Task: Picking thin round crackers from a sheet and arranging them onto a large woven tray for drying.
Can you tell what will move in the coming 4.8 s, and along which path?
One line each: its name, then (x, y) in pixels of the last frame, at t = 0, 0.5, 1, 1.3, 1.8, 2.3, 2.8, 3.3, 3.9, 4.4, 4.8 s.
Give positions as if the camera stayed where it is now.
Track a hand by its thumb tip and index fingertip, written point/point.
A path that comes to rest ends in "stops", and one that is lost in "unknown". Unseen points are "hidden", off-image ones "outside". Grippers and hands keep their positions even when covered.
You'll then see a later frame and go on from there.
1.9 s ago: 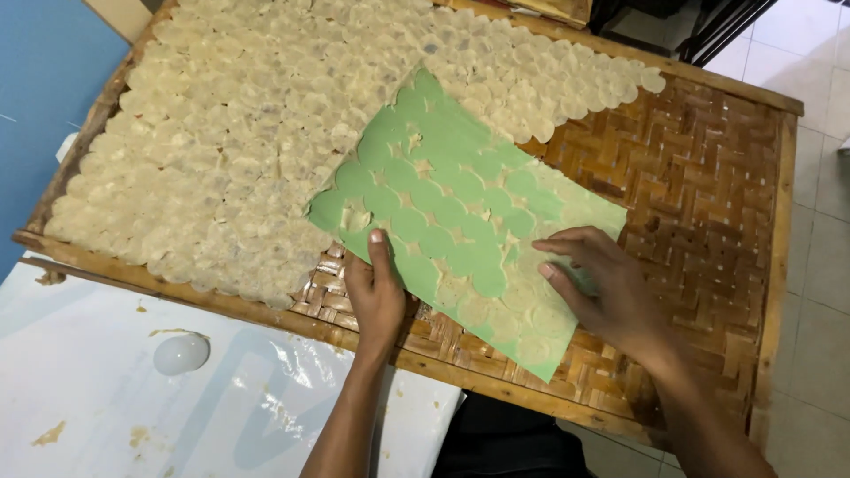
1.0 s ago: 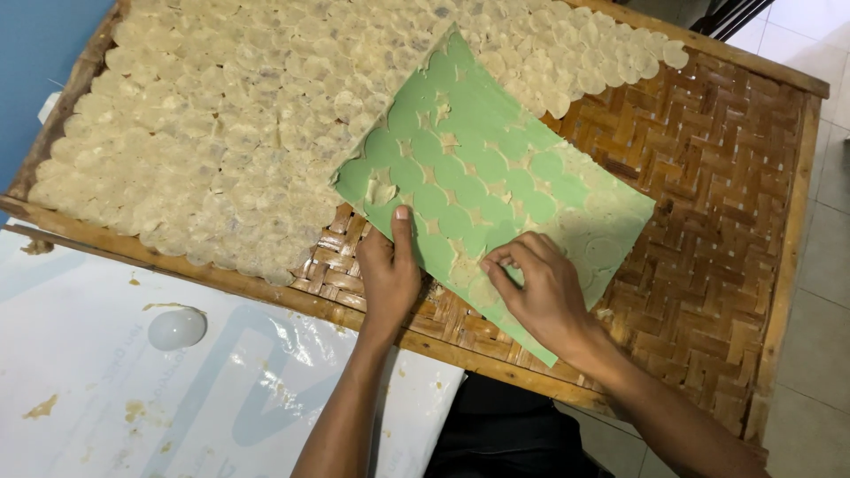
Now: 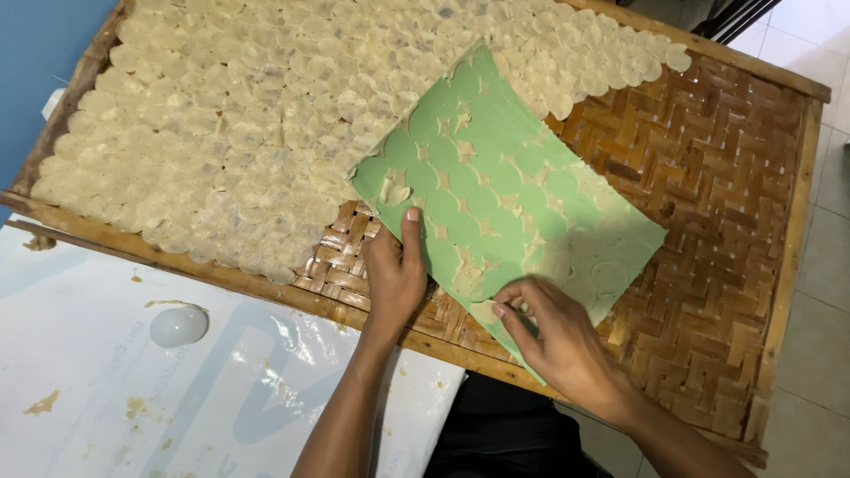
thin round cracker: (486, 313) (529, 279) (596, 209) (623, 134) (665, 58) (683, 52) stops
thin round cracker: hidden hidden hidden hidden hidden hidden (620, 212) (619, 209) (620, 188) (647, 144) (665, 85)
right hand: (501, 313)/(503, 308) (539, 261)/(535, 257) (599, 212)/(601, 201) (635, 131)/(640, 127) (658, 64)/(664, 60) (645, 116)/(651, 102) (602, 209)/(611, 192) (611, 205)/(609, 197) (629, 186)/(629, 181) (658, 138)/(659, 136) (681, 83)/(683, 78)

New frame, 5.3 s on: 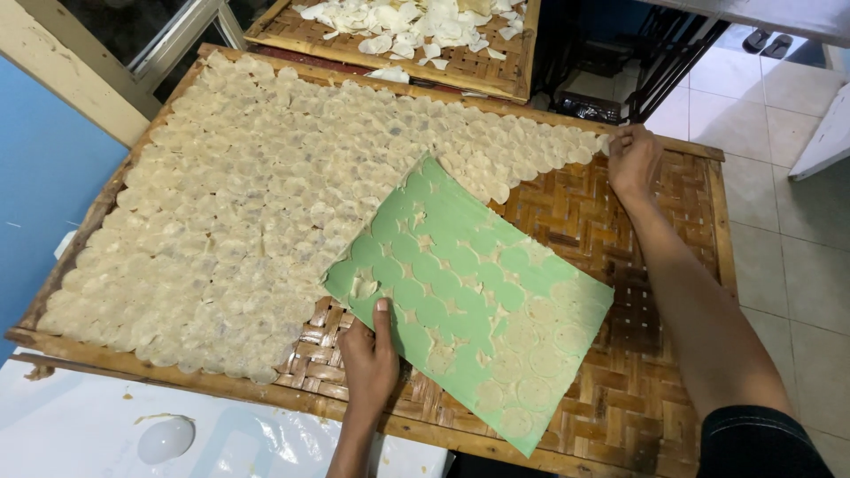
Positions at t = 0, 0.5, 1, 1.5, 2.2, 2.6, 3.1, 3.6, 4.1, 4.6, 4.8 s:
green plastic sheet: (466, 300) (465, 298) (460, 292) (469, 293) (461, 300) (472, 308) (485, 309) (478, 308) stops
thin round cracker: hidden hidden hidden hidden hidden hidden hidden hidden (553, 316) (554, 298) (570, 274)
left hand: (383, 305)/(392, 342) (382, 305)/(387, 345) (378, 308)/(391, 334) (379, 307)/(392, 331) (380, 308)/(391, 339) (385, 307)/(397, 339) (390, 304)/(398, 326) (390, 303)/(401, 323) (392, 304)/(401, 326) (394, 303)/(399, 331) (396, 303)/(399, 344)
right hand: (620, 144)/(617, 137) (622, 143)/(629, 123) (561, 306)/(553, 290) (554, 308)/(552, 303) (555, 312)/(548, 293) (553, 318)/(553, 303) (558, 312)/(559, 303) (555, 322)/(555, 313) (554, 315)/(549, 307) (563, 300)/(559, 289) (576, 279)/(574, 263)

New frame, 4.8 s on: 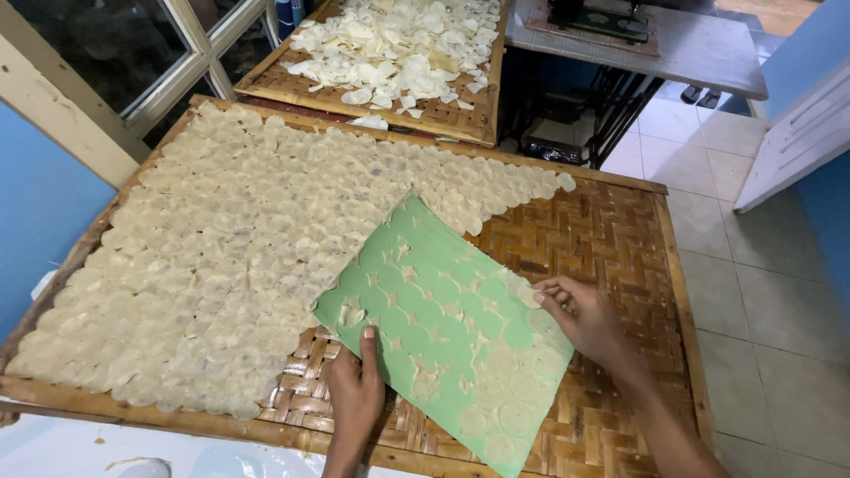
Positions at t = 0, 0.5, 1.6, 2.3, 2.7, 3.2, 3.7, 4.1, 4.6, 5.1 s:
thin round cracker: (530, 296) (544, 216) (555, 194) (555, 194) (555, 194) (555, 194) (555, 194) (555, 194) hidden hidden
thin round cracker: hidden hidden hidden hidden hidden (537, 329) (541, 332) (537, 288) (551, 208) (551, 205)
right hand: (538, 302)/(536, 288) (555, 216)/(553, 211) (545, 250)/(547, 238) (549, 327)/(538, 309) (547, 325)/(539, 314) (551, 328)/(545, 316) (552, 337)/(546, 325) (548, 289)/(544, 282) (562, 205)/(560, 199) (555, 224)/(559, 212)

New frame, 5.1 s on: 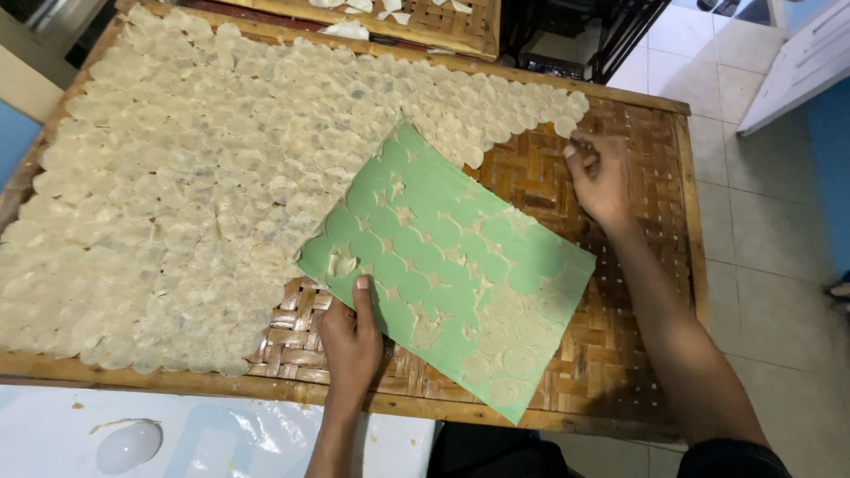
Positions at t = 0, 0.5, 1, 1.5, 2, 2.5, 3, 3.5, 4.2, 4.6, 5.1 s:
green plastic sheet: (445, 268) (449, 262) (448, 262) (449, 265) (456, 272) (458, 278) (454, 277) (428, 255) (446, 261) stops
thin round cracker: hidden hidden (557, 301) (561, 303) (558, 295) (554, 148) (551, 133) stops
right hand: (570, 151)/(574, 138) (574, 314)/(573, 300) (569, 311)/(566, 297) (567, 305)/(575, 292) (566, 302)/(570, 286) (559, 147)/(562, 139) (559, 134)/(560, 128) (570, 172)/(577, 149) (517, 291)/(507, 277) (516, 293)/(509, 285) (516, 291)/(512, 288)

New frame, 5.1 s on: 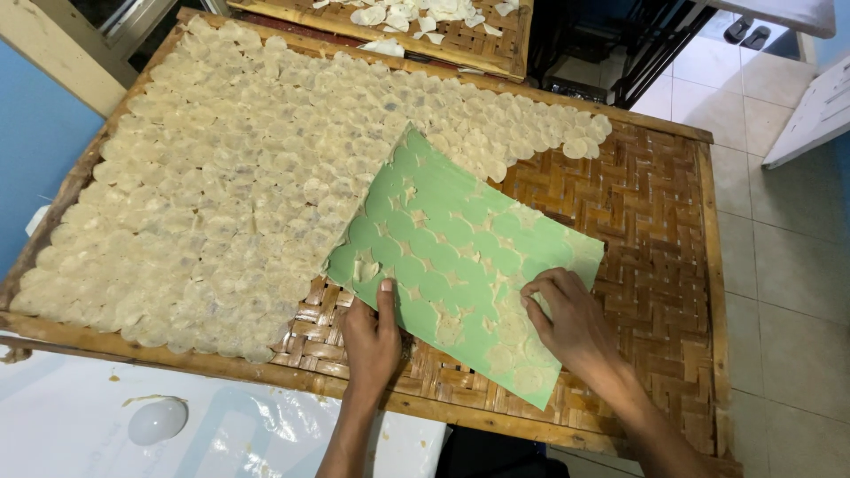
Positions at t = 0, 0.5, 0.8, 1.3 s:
thin round cracker: hidden (520, 298) (520, 296) (529, 281)
right hand: (529, 298)/(525, 295) (531, 299)/(526, 293) (527, 298)/(522, 287) (545, 287)/(539, 276)

